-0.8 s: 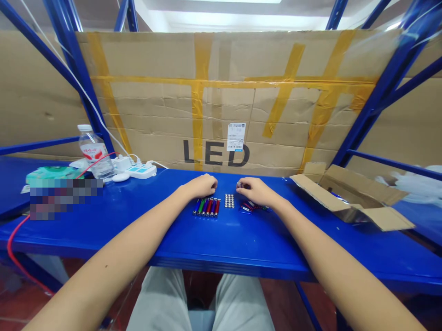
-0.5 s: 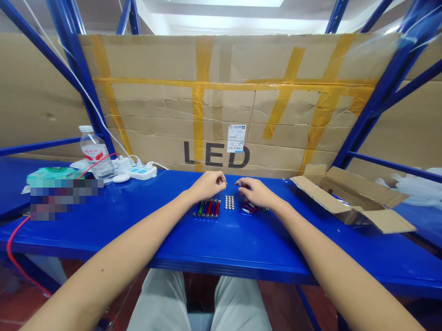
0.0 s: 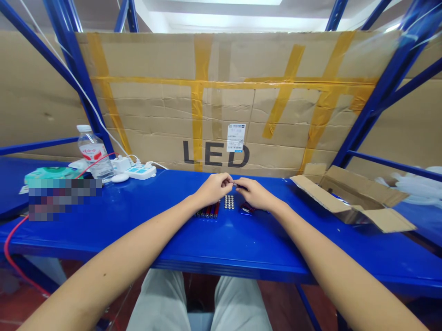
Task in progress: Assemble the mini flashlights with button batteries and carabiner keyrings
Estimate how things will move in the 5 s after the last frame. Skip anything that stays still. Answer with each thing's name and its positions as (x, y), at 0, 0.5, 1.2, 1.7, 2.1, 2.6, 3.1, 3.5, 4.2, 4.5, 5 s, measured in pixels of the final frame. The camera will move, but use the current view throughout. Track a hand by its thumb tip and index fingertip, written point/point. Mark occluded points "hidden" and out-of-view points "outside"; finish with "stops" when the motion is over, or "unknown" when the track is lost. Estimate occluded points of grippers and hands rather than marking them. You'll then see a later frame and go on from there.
right hand: (237, 189)/(229, 189) (235, 185)/(236, 187) (234, 183)/(234, 189) (236, 185)/(237, 185) (236, 183)/(233, 186) (233, 185)/(239, 184) (234, 185)/(236, 188) (234, 184)/(237, 190) (235, 184)/(233, 186) (235, 184)/(237, 191) (237, 186)/(242, 196)

